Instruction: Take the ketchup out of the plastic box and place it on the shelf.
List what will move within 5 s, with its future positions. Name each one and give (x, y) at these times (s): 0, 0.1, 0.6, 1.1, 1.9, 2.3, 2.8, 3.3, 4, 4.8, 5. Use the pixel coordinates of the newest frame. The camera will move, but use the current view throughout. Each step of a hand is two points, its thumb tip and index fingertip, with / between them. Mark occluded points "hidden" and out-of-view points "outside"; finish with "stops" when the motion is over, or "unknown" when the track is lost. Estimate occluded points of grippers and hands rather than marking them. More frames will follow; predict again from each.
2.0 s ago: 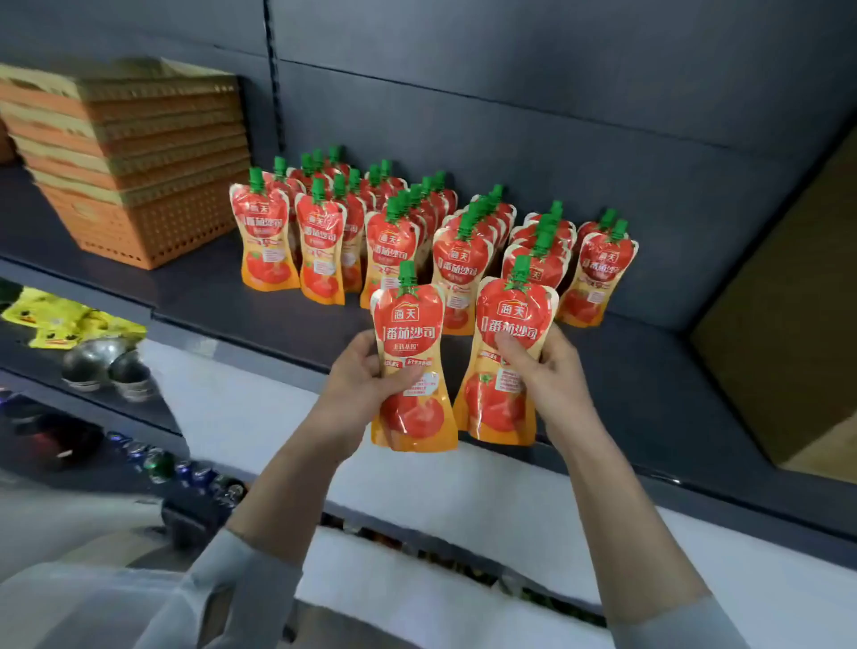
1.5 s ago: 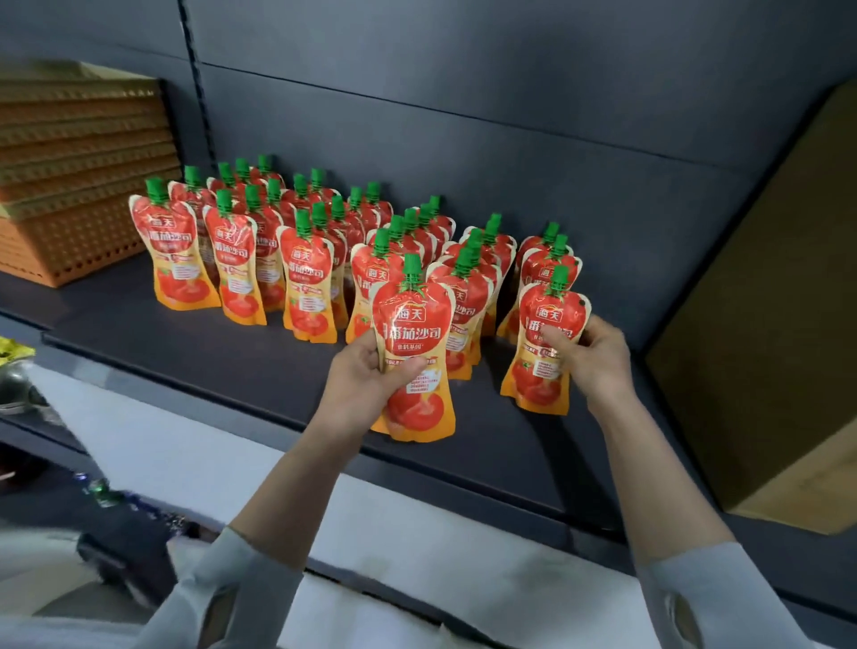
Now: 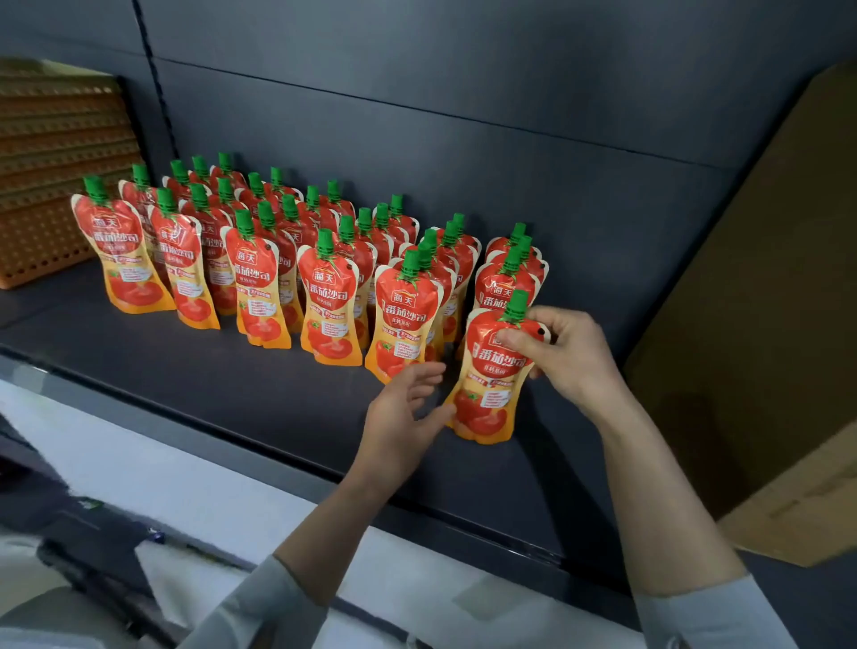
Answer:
red ketchup pouch: (495, 375) (504, 363) (494, 328) (503, 306) stops
red ketchup pouch: outside outside outside outside outside outside outside outside (91, 566) (481, 373) (483, 357)
left hand: (454, 408)/(443, 368) (455, 416)/(451, 376) (478, 404)/(470, 359) (433, 418)/(443, 381) outside outside outside outside (48, 637)/(79, 580) (397, 311)/(405, 249) (408, 299)/(427, 239)
right hand: (501, 330)/(501, 323) (512, 323)/(514, 316) (506, 295)/(514, 278) (512, 312)/(536, 281) outside outside outside outside (55, 525)/(93, 493) (479, 334)/(496, 306) (483, 325)/(492, 301)

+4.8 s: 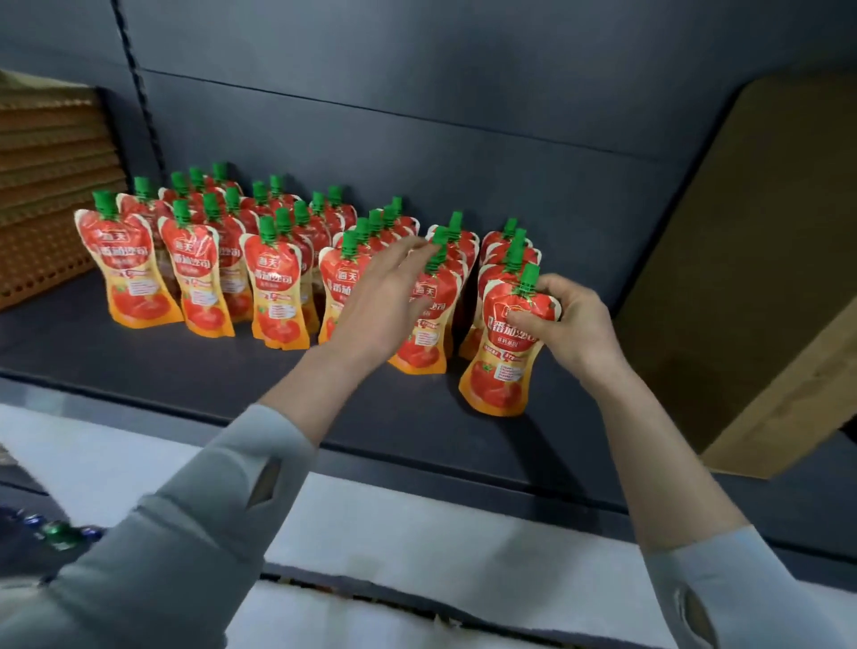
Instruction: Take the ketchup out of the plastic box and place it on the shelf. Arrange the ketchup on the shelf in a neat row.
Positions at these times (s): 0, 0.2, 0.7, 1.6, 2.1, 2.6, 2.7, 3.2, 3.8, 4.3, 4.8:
red ketchup pouch: (508, 348) (505, 334) (494, 327) (493, 314) stops
red ketchup pouch: hidden hidden hidden (445, 223) (453, 235) (462, 238) stops
left hand: (428, 301)/(432, 244) (431, 290)/(445, 235) (434, 281)/(443, 236) (435, 199)/(440, 183) (456, 214)/(468, 196) (460, 221)/(472, 207) (459, 223)/(471, 207) (460, 229)/(464, 212) (465, 226)/(470, 207) (454, 244)/(459, 234) (465, 242)/(472, 232)
right hand: (505, 313)/(515, 289) (502, 307)/(507, 286) (494, 314)/(502, 289) (569, 231)/(565, 227) (515, 230)/(507, 215) (511, 230)/(508, 220) (510, 225)/(508, 215) (505, 245)/(508, 238) (505, 232)/(508, 223) (510, 245)/(508, 240) (509, 243)/(508, 238)

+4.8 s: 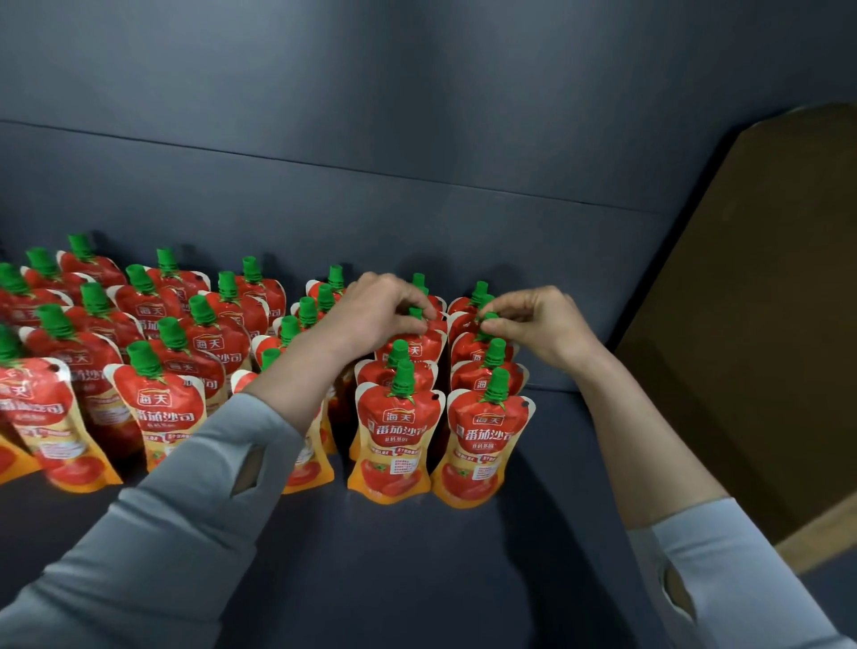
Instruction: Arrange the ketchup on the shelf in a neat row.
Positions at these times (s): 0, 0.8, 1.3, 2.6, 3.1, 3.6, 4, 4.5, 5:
red ketchup pouch: (487, 377) (478, 370) (472, 371) hidden (454, 371) stops
red ketchup pouch: (293, 442) (293, 442) (293, 442) (293, 442) (272, 433) (281, 428) stops
red ketchup pouch: (160, 413) (160, 413) (160, 413) hidden (158, 436) (189, 432) stops
red ketchup pouch: hidden hidden hidden hidden hidden hidden (157, 364) (183, 353) (186, 359)
red ketchup pouch: hidden hidden hidden hidden hidden hidden (174, 335) (185, 333) (196, 331)
left hand: (428, 330)/(436, 314) (403, 343)/(414, 331) (395, 360)/(411, 334) (245, 342)/(242, 296) (162, 389)/(179, 343) (199, 387)/(211, 356) (167, 325)/(180, 289) (205, 337)/(216, 313) (209, 316)/(220, 295)
right hand: (483, 325)/(481, 317) (482, 350)/(478, 337) (482, 345)/(484, 332) (404, 328)/(404, 297) (274, 400)/(288, 398) (279, 396)/(293, 380) (282, 321)/(285, 301) (279, 337)/(278, 319) (301, 309)/(297, 294)

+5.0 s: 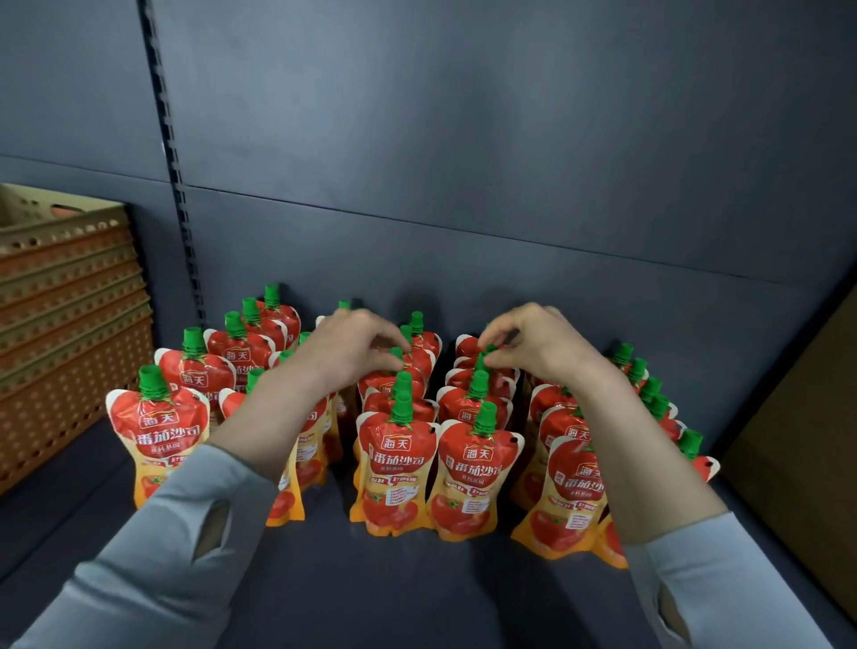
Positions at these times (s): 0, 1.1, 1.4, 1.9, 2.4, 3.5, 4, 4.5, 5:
red ketchup pouch: (395, 474) (395, 474) (395, 474) (395, 474) (395, 474) (371, 471) (366, 471) (355, 477) (356, 473)
red ketchup pouch: (398, 404) (398, 404) (398, 404) (398, 404) (398, 404) (398, 404) (398, 404) (380, 412) (373, 412)
left hand: (407, 367)/(412, 348) (418, 343)/(424, 317) (401, 365)/(403, 336) (396, 411)/(400, 379) (414, 404)/(401, 405) (358, 417)/(365, 404) (349, 418)/(357, 404) (333, 422)/(341, 411) (347, 371)/(359, 352)
right hand: (482, 364)/(477, 350) (488, 352)/(476, 336) (485, 376)/(481, 373) (453, 425)/(464, 410) (396, 345)/(397, 333) (397, 371)/(396, 356) (378, 357)/(384, 348) (363, 397)/(371, 385) (436, 316)/(427, 301)

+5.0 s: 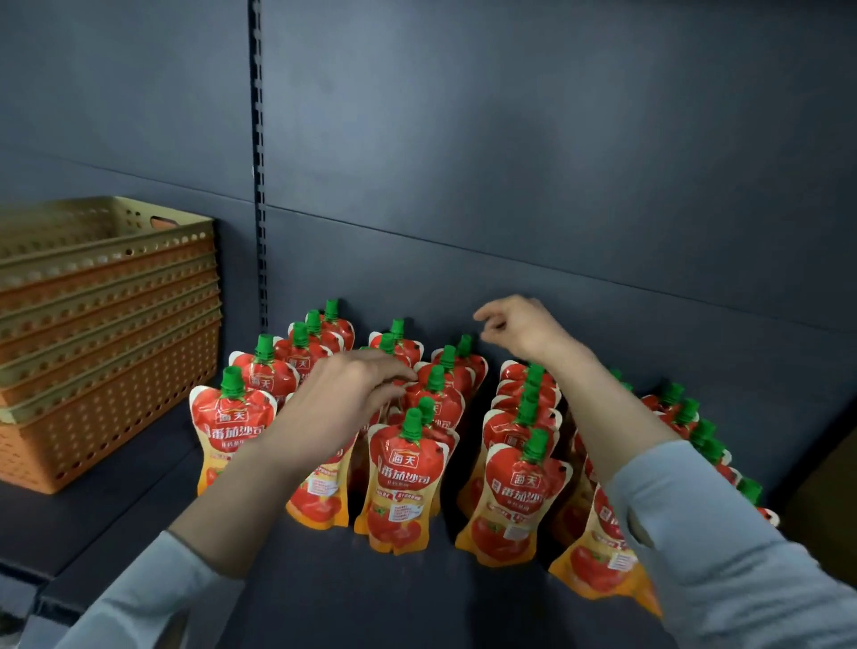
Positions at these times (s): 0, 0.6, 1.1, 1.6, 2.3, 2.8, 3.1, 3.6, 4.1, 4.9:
red ketchup pouch: (513, 503) (513, 503) (513, 503) (513, 503) (513, 503) (513, 503) (513, 503) (513, 503) (487, 513) (492, 518)
left hand: (406, 387)/(417, 370) (415, 388)/(424, 377) (307, 332)/(314, 321) (348, 355)/(361, 341) (363, 356)/(371, 342) (318, 380)/(332, 353) (331, 402)/(347, 377) (404, 448)/(416, 397) (411, 443)/(428, 405) (478, 465)/(480, 446)
right hand: (485, 341)/(477, 325) (443, 343)/(442, 330) (385, 330)/(384, 323) (380, 351)/(380, 341) (375, 345)/(369, 333) (336, 384)/(328, 359) (336, 390)/(327, 367) (536, 456)/(547, 429) (522, 470)/(513, 473) (521, 442)/(515, 438)

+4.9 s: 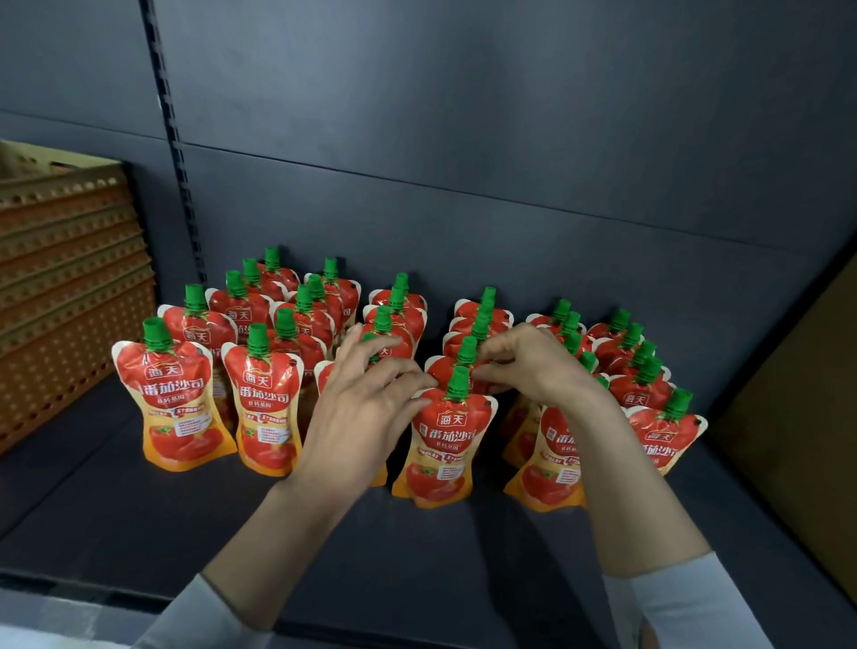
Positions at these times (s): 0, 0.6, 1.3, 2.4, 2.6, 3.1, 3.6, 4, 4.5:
red ketchup pouch: (482, 312) (482, 315) (481, 319) (462, 311) stops
left hand: (424, 398)/(427, 379) (423, 396)/(422, 383) (418, 377)/(417, 356) (409, 400)/(417, 366) (427, 420)/(433, 381) (424, 424)/(430, 385) (405, 425)/(410, 385) (416, 426)/(421, 384) (426, 489)/(415, 419)
right hand: (470, 375)/(465, 372) (457, 332)/(453, 326) (474, 310)/(467, 304) (490, 362)/(481, 339) (478, 371)/(475, 365) (478, 367)/(466, 354) (499, 348)/(489, 340) (480, 351)/(481, 356) (478, 369)/(471, 361)

